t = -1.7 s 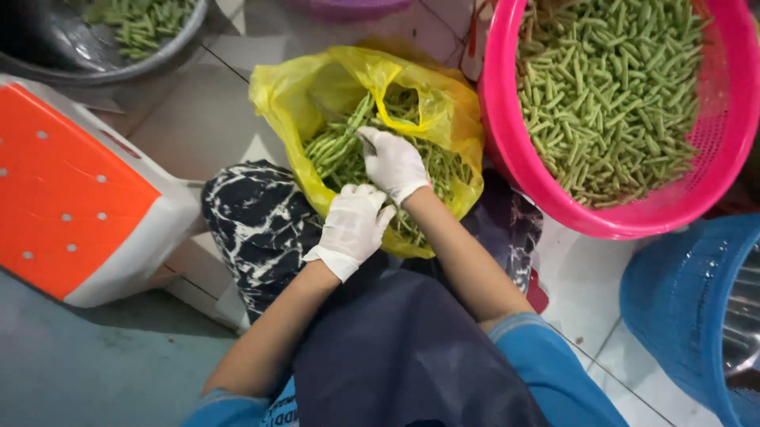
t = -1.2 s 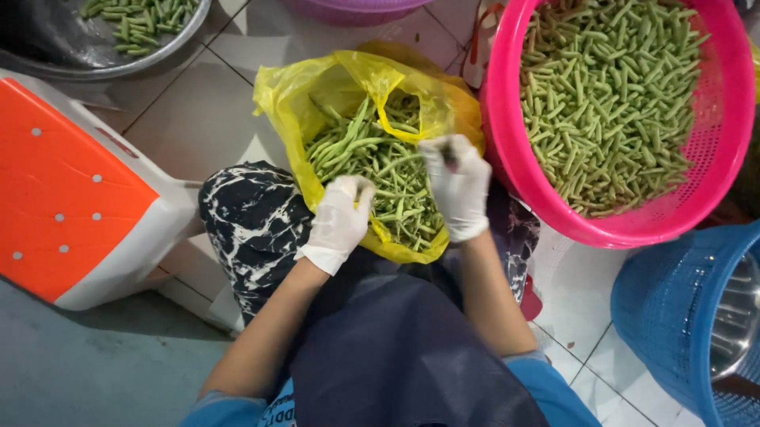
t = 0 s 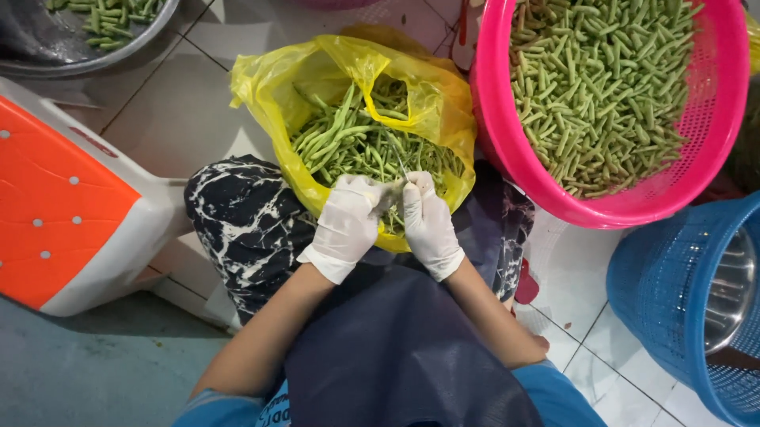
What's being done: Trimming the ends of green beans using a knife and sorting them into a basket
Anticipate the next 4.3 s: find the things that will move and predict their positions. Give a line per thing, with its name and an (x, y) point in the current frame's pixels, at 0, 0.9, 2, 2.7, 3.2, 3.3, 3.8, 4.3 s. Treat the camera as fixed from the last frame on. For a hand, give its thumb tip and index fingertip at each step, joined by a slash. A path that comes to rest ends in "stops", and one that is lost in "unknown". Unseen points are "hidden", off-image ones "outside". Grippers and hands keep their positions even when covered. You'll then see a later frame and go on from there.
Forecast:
knife with pink handle: (404, 176) (409, 164) (441, 157) (409, 169) (650, 115) (662, 119) (419, 163) (439, 171)
green bean: (393, 190) (360, 173) (405, 199) (395, 207) hidden hidden hidden hidden
green bean: hidden hidden hidden hidden (347, 103) (346, 103) (360, 180) (407, 192)
left hand: (386, 203)/(393, 187) (356, 169)/(362, 161) (408, 204)/(404, 196) (406, 217)/(401, 206) (349, 123)/(335, 118) (344, 119)/(338, 123) (377, 182)/(373, 175) (400, 192)/(404, 187)
right hand: (412, 187)/(400, 188) (422, 180)/(396, 172) (412, 169)/(408, 173) (405, 195)/(403, 198) (637, 111)/(700, 117) (638, 123)/(662, 121) (409, 161)/(392, 172) (410, 191)/(405, 183)

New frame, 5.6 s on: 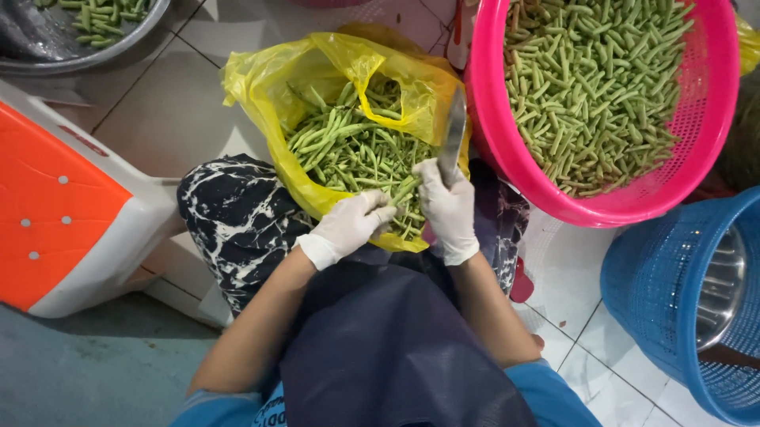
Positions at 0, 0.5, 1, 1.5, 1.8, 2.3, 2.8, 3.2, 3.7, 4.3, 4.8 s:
knife with pink handle: (450, 148) (446, 151) (441, 153) (416, 179) (616, 96) (464, 145) (413, 169) (410, 175) (391, 157) (397, 167) (440, 185)
green bean: hidden hidden hidden hidden hidden (335, 117) (391, 179) (392, 189) (387, 179) (393, 199) hidden
left hand: (402, 208)/(398, 196) (397, 207)/(398, 194) (401, 204)/(399, 182) (391, 216)/(407, 198) (403, 202)/(391, 167) (336, 141)/(337, 143) (414, 195)/(396, 150) (388, 178)/(392, 169) (382, 190)/(378, 184) (379, 191)/(375, 201) (325, 136)/(319, 141)
right hand: (422, 164)/(415, 165) (432, 179)/(437, 167) (421, 174)/(427, 167) (420, 192)/(412, 195) (612, 132)/(655, 100) (447, 157)/(461, 132) (394, 192)/(396, 185) (376, 199)/(393, 221) (413, 179)/(398, 157) (402, 184)/(398, 181) (455, 176)/(418, 195)

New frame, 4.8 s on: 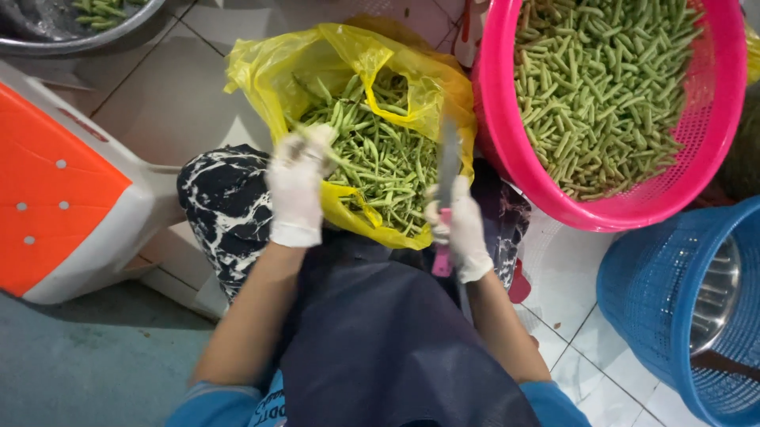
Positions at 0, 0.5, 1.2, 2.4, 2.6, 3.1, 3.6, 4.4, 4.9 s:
knife with pink handle: (446, 184) (426, 154) (418, 165) (592, 123) (501, 134) (436, 138) (444, 152) (427, 158) (429, 159)
green bean: (323, 149) (391, 180) (407, 193) hidden hidden hidden hidden hidden hidden
green bean: hidden hidden hidden hidden hidden (358, 125) (406, 182) (408, 186) (404, 164)
left hand: (333, 131)/(326, 136) (409, 192)/(391, 164) (404, 204)/(407, 198) (331, 131)/(338, 126) (354, 141)/(354, 137) (362, 138)/(358, 132) (418, 195)/(408, 176) (403, 185)/(410, 182) (388, 157)/(387, 138)
right hand: (462, 175)/(424, 194) (401, 172)/(403, 173) (428, 179)/(423, 174) (585, 152)/(615, 127) (505, 158)/(501, 137) (440, 161)/(437, 146) (415, 168)/(421, 162) (444, 178)/(415, 186) (428, 182)/(425, 164)

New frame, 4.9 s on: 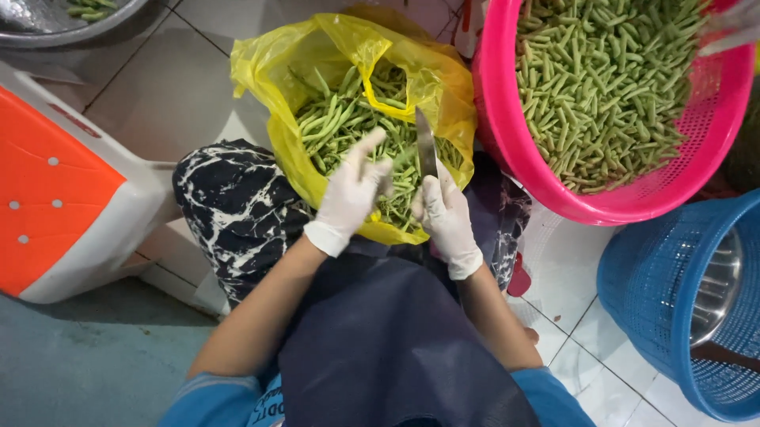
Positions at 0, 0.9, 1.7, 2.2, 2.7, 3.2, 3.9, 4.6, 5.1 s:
knife with pink handle: (426, 154) (507, 122) (399, 168) (607, 104) (477, 131) (497, 145) (399, 148) (443, 148) (492, 134)
green bean: (401, 160) (415, 189) (398, 192) hidden hidden hidden hidden hidden hidden
green bean: hidden hidden hidden hidden (346, 110) (413, 182) (413, 175) (406, 184) hidden
left hand: (385, 153)/(384, 133) (408, 189)/(413, 168) (402, 184)/(401, 194) (364, 134)/(345, 128) (355, 116)/(347, 110) (347, 157)/(361, 150) (390, 186)/(392, 185) (391, 195)/(394, 200) (408, 209)/(405, 194)
right hand: (426, 179)/(423, 160) (479, 152)/(471, 142) (412, 193)/(404, 170) (588, 137)/(633, 111) (461, 157)/(455, 146) (456, 151)/(452, 149) (423, 186)/(410, 156) (418, 164)/(421, 152) (478, 151)/(480, 136)

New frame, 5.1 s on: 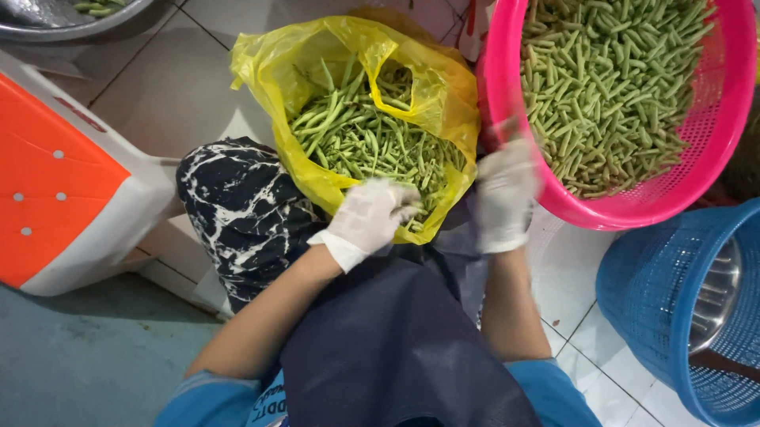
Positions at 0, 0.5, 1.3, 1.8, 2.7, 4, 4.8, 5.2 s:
knife with pink handle: (496, 136) (525, 129) (427, 140) (412, 153) (420, 144) (449, 140) (469, 153) (419, 136)
green bean: hidden (350, 110) (408, 173) (405, 180) (390, 181) (405, 165) (417, 149) (404, 169)
left hand: (411, 209)/(408, 195) (342, 128)/(333, 129) (402, 181)/(407, 171) (400, 184)/(406, 175) (402, 180)/(393, 174) (388, 166)/(386, 162) (396, 171)/(398, 155) (394, 182)/(402, 167)
right hand: (482, 153)/(485, 138) (533, 154)/(538, 124) (439, 159)/(408, 175) (425, 158)/(399, 181) (429, 165)/(414, 162) (425, 154)/(433, 140) (451, 153)/(460, 133) (429, 161)/(413, 162)

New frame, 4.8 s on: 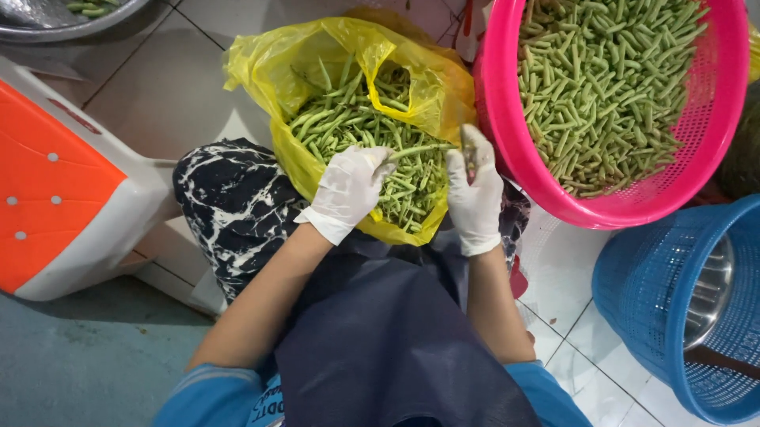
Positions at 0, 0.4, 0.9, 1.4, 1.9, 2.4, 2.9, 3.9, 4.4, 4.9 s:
knife with pink handle: (468, 154) (417, 137) (449, 138) (448, 140) (392, 170) (610, 123) (441, 141) (445, 148) (423, 144) (441, 147)
green bean: (416, 151) (403, 171) (402, 173) (405, 177) (388, 195) hidden hidden hidden hidden hidden
green bean: hidden hidden hidden hidden hidden hidden (404, 164) (393, 168) (360, 151) (393, 181)
left hand: (395, 172)/(396, 157) (392, 183)/(401, 169) (397, 187)/(397, 178) (393, 188)/(391, 192) (392, 186)/(395, 185) (312, 125)/(307, 128) (407, 169)/(401, 150) (393, 171)/(399, 158) (370, 146)/(359, 144) (405, 181)/(396, 168)
right hand: (449, 154)/(459, 134) (428, 162)/(411, 163) (422, 148)/(417, 152) (423, 149)/(413, 158) (399, 182)/(391, 171) (615, 150)/(640, 117) (417, 156)/(422, 150) (465, 154)/(421, 170) (435, 163)/(429, 132) (452, 147)/(412, 169)

